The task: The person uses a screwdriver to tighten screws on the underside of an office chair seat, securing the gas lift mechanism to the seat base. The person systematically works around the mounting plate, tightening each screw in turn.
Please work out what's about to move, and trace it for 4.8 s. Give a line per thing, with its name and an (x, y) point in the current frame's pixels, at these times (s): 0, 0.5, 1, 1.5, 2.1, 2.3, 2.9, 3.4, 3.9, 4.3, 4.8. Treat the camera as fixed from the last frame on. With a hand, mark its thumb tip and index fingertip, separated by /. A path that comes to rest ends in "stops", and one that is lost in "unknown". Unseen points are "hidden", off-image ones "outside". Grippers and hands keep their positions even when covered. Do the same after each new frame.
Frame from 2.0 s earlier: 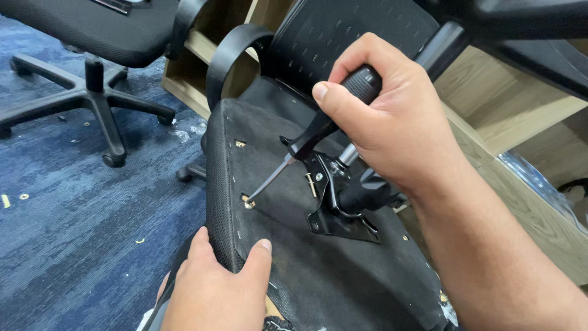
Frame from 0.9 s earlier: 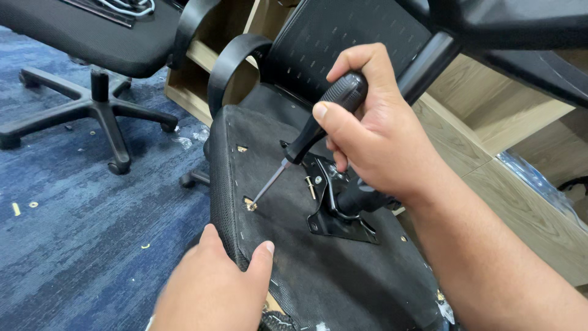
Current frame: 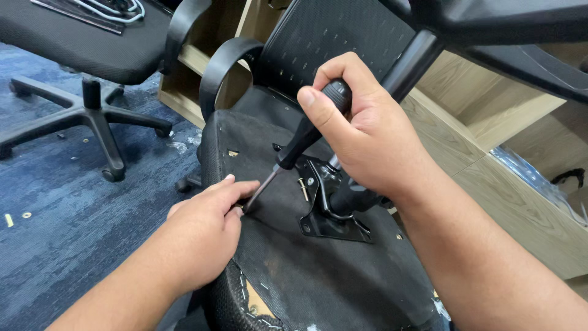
black-handled screwdriver: (295, 149) (296, 153) (296, 151) (300, 154) stops
left hand: (237, 210)/(253, 186) (242, 213)/(250, 173) (241, 209)/(255, 177) (243, 211)/(263, 195) (238, 212)/(253, 180) (241, 215)/(253, 176) (240, 219)/(251, 177) (240, 220)/(252, 177) (240, 220)/(253, 175) (239, 223)/(249, 175) (240, 223)/(248, 174)
right hand: (305, 97)/(315, 93) (304, 112)/(317, 103) (309, 110)/(318, 103) (309, 114)/(322, 107) (319, 120)/(319, 97) (322, 118)/(321, 96) (313, 119)/(321, 114) (311, 125)/(317, 108) (326, 124)/(327, 98) (319, 119)/(317, 102) (328, 124)/(324, 90)

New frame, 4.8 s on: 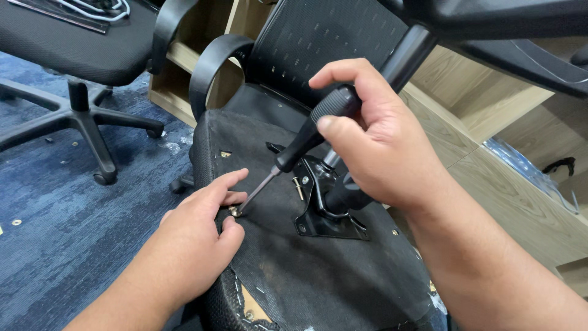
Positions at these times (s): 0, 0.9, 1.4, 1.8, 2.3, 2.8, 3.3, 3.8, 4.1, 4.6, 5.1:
left hand: (232, 224)/(239, 173) (231, 223)/(237, 171) (232, 226)/(238, 173) (244, 231)/(234, 179) (246, 233)/(232, 180) (246, 231)/(235, 180) (248, 233)/(241, 177) (247, 233)/(237, 174) (248, 233)/(239, 173) (247, 234)/(232, 155) (246, 234)/(237, 156)
right hand: (320, 121)/(314, 85) (328, 129)/(321, 95) (334, 132)/(319, 90) (322, 123)/(316, 92) (328, 125)/(319, 84) (332, 130)/(321, 86) (329, 113)/(322, 88) (309, 112)/(321, 90) (318, 122)/(321, 81) (306, 111)/(316, 87) (311, 110)/(316, 97)

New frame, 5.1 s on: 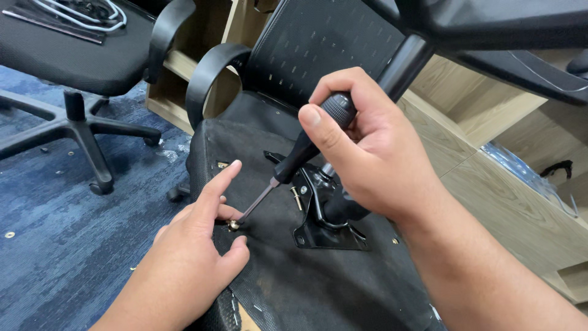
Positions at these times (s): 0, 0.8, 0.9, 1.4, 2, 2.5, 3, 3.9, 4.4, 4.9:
left hand: (245, 244)/(234, 165) (247, 239)/(236, 163) (246, 240)/(235, 164) (247, 238)/(237, 162) (245, 242)/(233, 169) (245, 241)/(232, 167) (244, 241)/(233, 165) (243, 240)/(237, 171) (245, 241)/(240, 176) (245, 241)/(239, 176)
right hand: (309, 120)/(314, 106) (311, 120)/(316, 99) (311, 117)/(318, 106) (309, 119)/(312, 102) (322, 118)/(320, 96) (313, 114)/(321, 104) (319, 120)/(321, 105) (328, 134)/(326, 101) (322, 122)/(329, 108) (317, 117)/(322, 104)

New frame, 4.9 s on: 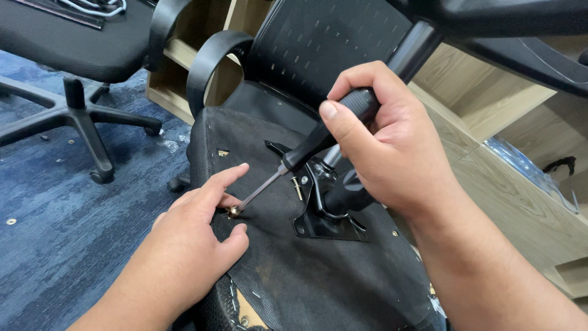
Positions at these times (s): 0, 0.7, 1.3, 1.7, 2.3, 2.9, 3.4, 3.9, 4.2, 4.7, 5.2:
right hand: (322, 108)/(327, 94) (325, 110)/(334, 90) (324, 113)/(328, 83) (337, 117)/(337, 88) (318, 104)/(332, 84) (333, 124)/(340, 84) (325, 99)/(333, 87) (323, 106)/(334, 89) (328, 107)/(334, 89) (323, 102)/(330, 92) (334, 116)/(339, 80)

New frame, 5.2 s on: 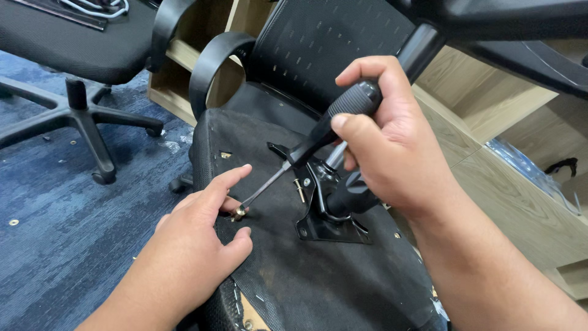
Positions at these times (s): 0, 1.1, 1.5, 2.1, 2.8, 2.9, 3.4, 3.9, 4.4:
black-handled screwdriver: (308, 148) (309, 160) (360, 148) (424, 192) (411, 222) (412, 222) (445, 227) (492, 274) (518, 297)
brass screw with washer: (240, 212) (243, 224) (245, 212) (280, 210) (311, 208) (313, 207) (325, 204) (337, 200) (337, 200)
left hand: (247, 236)/(242, 171) (249, 234)/(246, 172) (250, 217)/(260, 165) (302, 204)/(323, 183) (303, 194)/(327, 152) (306, 193)/(320, 153) (342, 211)/(330, 214) (431, 297)/(420, 275) (429, 307)/(412, 277)
right hand: (337, 117)/(342, 81) (335, 121)/(337, 84) (411, 128)/(422, 107) (468, 211)/(485, 202) (446, 232)/(456, 227) (447, 231)/(458, 227) (484, 240)/(493, 238) (524, 281)/(558, 279) (560, 291)/(587, 296)

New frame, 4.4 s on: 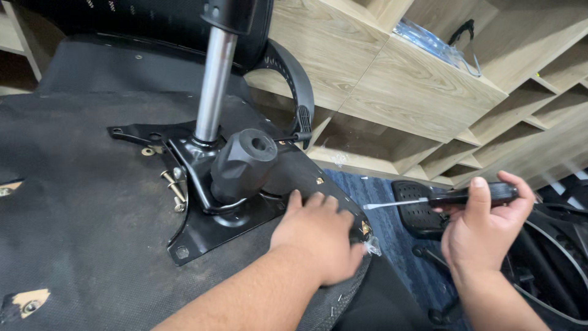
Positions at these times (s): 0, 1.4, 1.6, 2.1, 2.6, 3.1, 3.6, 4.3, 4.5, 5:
black-handled screwdriver: (442, 199) (425, 189) (416, 183) (402, 176) (412, 177) (410, 179) (409, 185) (413, 180) stops
brass screw with washer: (366, 228) (366, 228) (366, 228) (348, 225) (350, 224) (353, 224) (351, 227) (355, 222) stops
left hand: (359, 251)/(340, 219) (358, 281)/(362, 236) (356, 278)/(358, 236) stops
right hand: (478, 181)/(501, 177) (456, 158)/(471, 146) (436, 143)/(449, 140) (411, 143)/(423, 133) (437, 145)/(437, 130) (426, 152)/(431, 138) (435, 175)/(435, 156) (443, 157)/(436, 144) (437, 162)/(435, 143) (445, 165)/(437, 137)

